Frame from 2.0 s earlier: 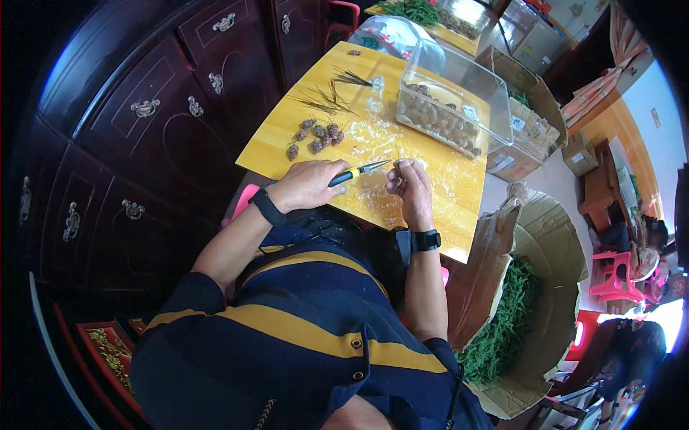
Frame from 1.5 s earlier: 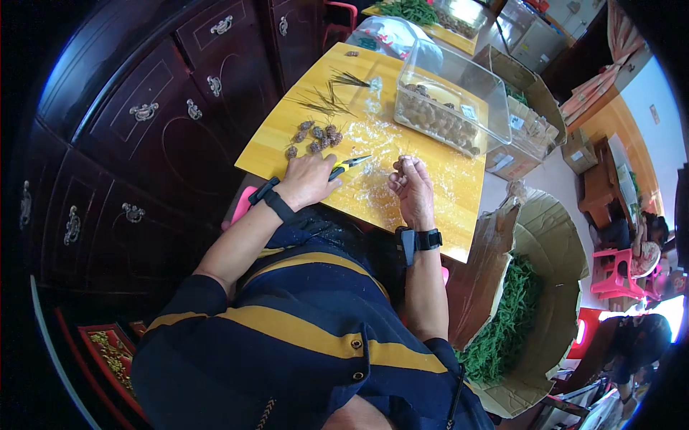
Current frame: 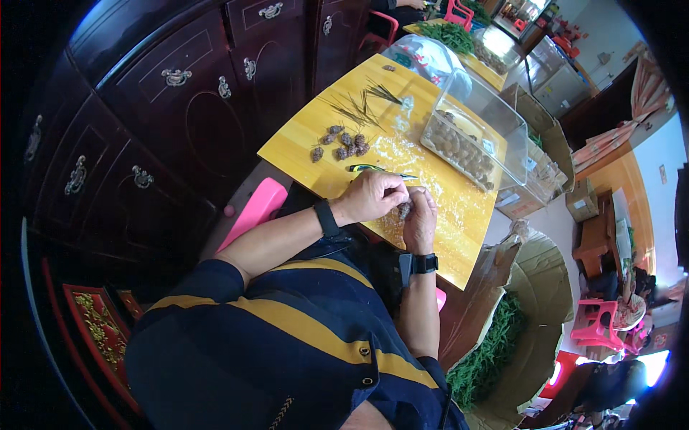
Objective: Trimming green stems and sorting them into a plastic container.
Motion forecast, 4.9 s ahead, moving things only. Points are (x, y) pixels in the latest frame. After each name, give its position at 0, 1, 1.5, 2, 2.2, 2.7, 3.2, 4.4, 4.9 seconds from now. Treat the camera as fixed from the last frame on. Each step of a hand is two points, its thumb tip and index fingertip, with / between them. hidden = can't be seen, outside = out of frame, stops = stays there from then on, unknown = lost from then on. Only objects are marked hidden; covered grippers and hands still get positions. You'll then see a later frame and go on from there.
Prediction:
bunch of green sprigs: hidden hidden hidden hidden hidden hidden hidden (461, 340) (548, 324)
left hand: (404, 192)/(400, 197) (352, 126)/(355, 119) (539, 230)/(514, 232) (421, 221)/(422, 224) (388, 240)/(392, 240) (381, 248)/(387, 246) (380, 239)/(381, 240) (380, 238)/(377, 240) (375, 241)/(377, 241)
right hand: (414, 191)/(408, 193) (551, 222)/(551, 208) (536, 279)/(535, 276) (480, 380)/(482, 378) (456, 361)/(459, 365) (460, 338)/(471, 342) (464, 338)/(480, 337) (454, 338)/(459, 337) (553, 327)/(554, 327)

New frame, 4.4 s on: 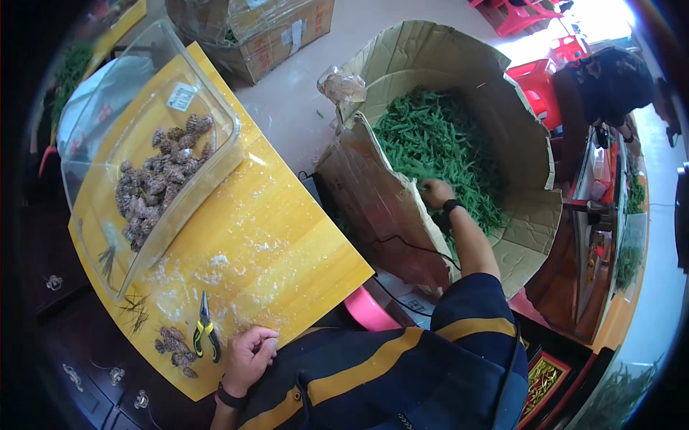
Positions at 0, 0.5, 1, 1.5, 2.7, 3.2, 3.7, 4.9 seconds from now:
bunch of green sprigs: (428, 189) (503, 137) (251, 266) (222, 257) stops
green sprig: hidden hidden hidden (256, 209) (267, 326) (245, 327) (234, 327) (212, 309)
left hand: (274, 341)/(275, 339) (277, 351)/(277, 344) (284, 364)/(281, 355) (281, 365)/(278, 356) (240, 320)/(243, 316) (228, 325)/(234, 326) (186, 352)/(186, 350) (191, 359)/(187, 355)
right hand: (422, 194)/(425, 185) (512, 131)/(512, 122) (275, 261)/(258, 216) (265, 223)/(252, 190) (274, 322)/(247, 296) (242, 319)/(244, 315) (230, 317)/(235, 317) (225, 300)/(221, 295)

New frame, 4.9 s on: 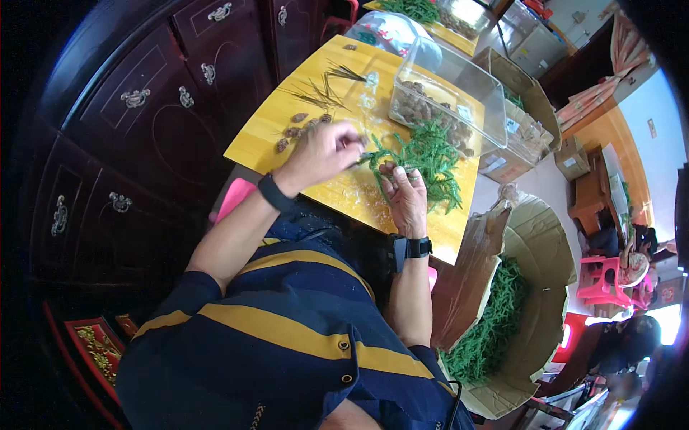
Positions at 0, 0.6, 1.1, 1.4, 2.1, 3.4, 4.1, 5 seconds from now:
green sprig: (381, 161) (383, 170) (374, 171) (371, 170) (364, 175) (357, 190) (356, 202) (356, 191)
small brown pine cone: (347, 143) (375, 176) (367, 175) (367, 178) (359, 192) hidden (358, 207) (360, 209)
left hand: (354, 139)/(349, 138) (374, 181)/(374, 183) (362, 177)/(360, 178) (361, 176)/(360, 177) (353, 170)/(346, 163) (348, 177)/(348, 179) (351, 181)/(351, 184) (348, 178)/(349, 172)
right hand: (399, 169)/(397, 167) (388, 176)/(391, 168) (374, 176)/(375, 166) (378, 174)/(373, 165) (365, 176)/(361, 170) (352, 185)/(352, 183) (362, 193)/(355, 194) (356, 186)/(355, 184)

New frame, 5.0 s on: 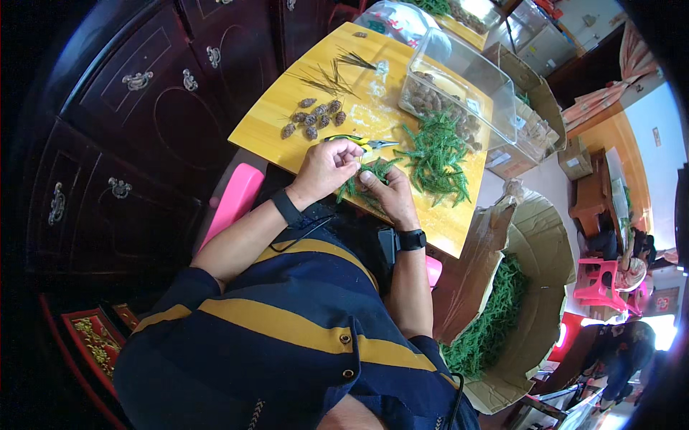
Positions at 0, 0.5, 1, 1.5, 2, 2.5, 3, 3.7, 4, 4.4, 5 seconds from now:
green sprig: (364, 178) (363, 178) (365, 176) (370, 171) (372, 171) (365, 169) (366, 175) (363, 164) (361, 160) (364, 168) (369, 191)
left hand: (357, 164)/(358, 159) (357, 164)/(362, 159) (356, 166)/(356, 165) (360, 164)/(355, 163) (361, 160)/(357, 159) (357, 156)/(356, 158) (361, 158)/(360, 162) (357, 154)/(357, 158) (353, 149)/(354, 151) (356, 152)/(355, 155) (366, 170)/(366, 171)
right hand: (365, 173)/(363, 172) (362, 174)/(361, 174) (362, 175)/(361, 171) (360, 173)/(362, 170) (362, 169)/(364, 166) (362, 169)/(367, 164) (366, 170)/(364, 168) (375, 166)/(377, 149) (365, 173)/(382, 144) (355, 172)/(367, 149) (379, 173)/(366, 166)

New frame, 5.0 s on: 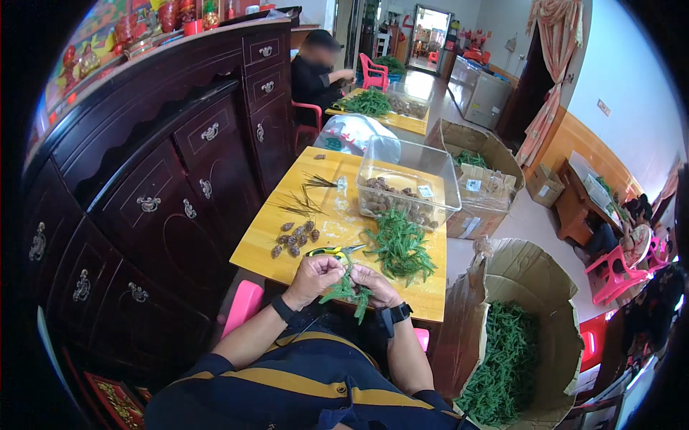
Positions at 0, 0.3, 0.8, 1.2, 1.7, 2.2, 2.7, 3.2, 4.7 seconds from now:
green sprig: (348, 288) (343, 277) (344, 268) (349, 284) (346, 286) (352, 291) (353, 293) (358, 293) (359, 280)
small brown pine cone: hidden hidden hidden hidden hidden (364, 295) (368, 296) (370, 295) (368, 279)
left hand: (341, 272)/(341, 273) (335, 264)/(335, 265) (334, 259)/(334, 261) (340, 263)/(339, 266) (341, 268)/(340, 271) (339, 265)/(339, 268) (347, 272)/(348, 276) (341, 261)/(340, 268) (336, 255)/(332, 245)
right hand: (353, 272)/(342, 270) (352, 266)/(355, 251) (336, 274)/(341, 260) (352, 268)/(347, 274) (343, 274)/(341, 274) (349, 274)/(349, 275) (352, 276)/(349, 276) (355, 280)/(352, 281) (365, 266)/(360, 266)

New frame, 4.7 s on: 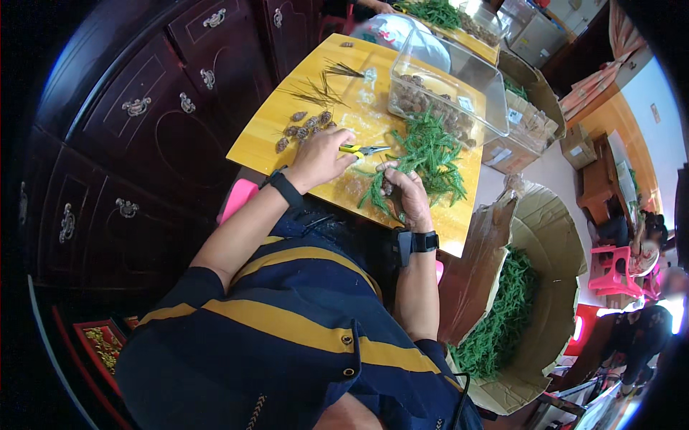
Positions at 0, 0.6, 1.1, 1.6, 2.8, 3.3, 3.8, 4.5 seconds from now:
yellow and black needle-nose pliers: (355, 150) (360, 143) (352, 171) (352, 171) (355, 183) (339, 177) (337, 181) (333, 177)
green sprig: (378, 188) (397, 174) (400, 172) (396, 174) (386, 207) (381, 186) (382, 186) (375, 194)
left hand: (353, 154)/(351, 142) (355, 162)/(347, 156) (343, 186)/(338, 176) (341, 184)/(340, 173) (348, 196)/(356, 176) (328, 191)/(331, 174) stops
right hand: (388, 173)/(381, 171) (401, 163)/(400, 158) (392, 164)/(398, 158) (387, 166)/(394, 159) (400, 176)/(388, 176) (377, 176)/(374, 172) (376, 175)/(378, 169) (385, 171)/(378, 171)

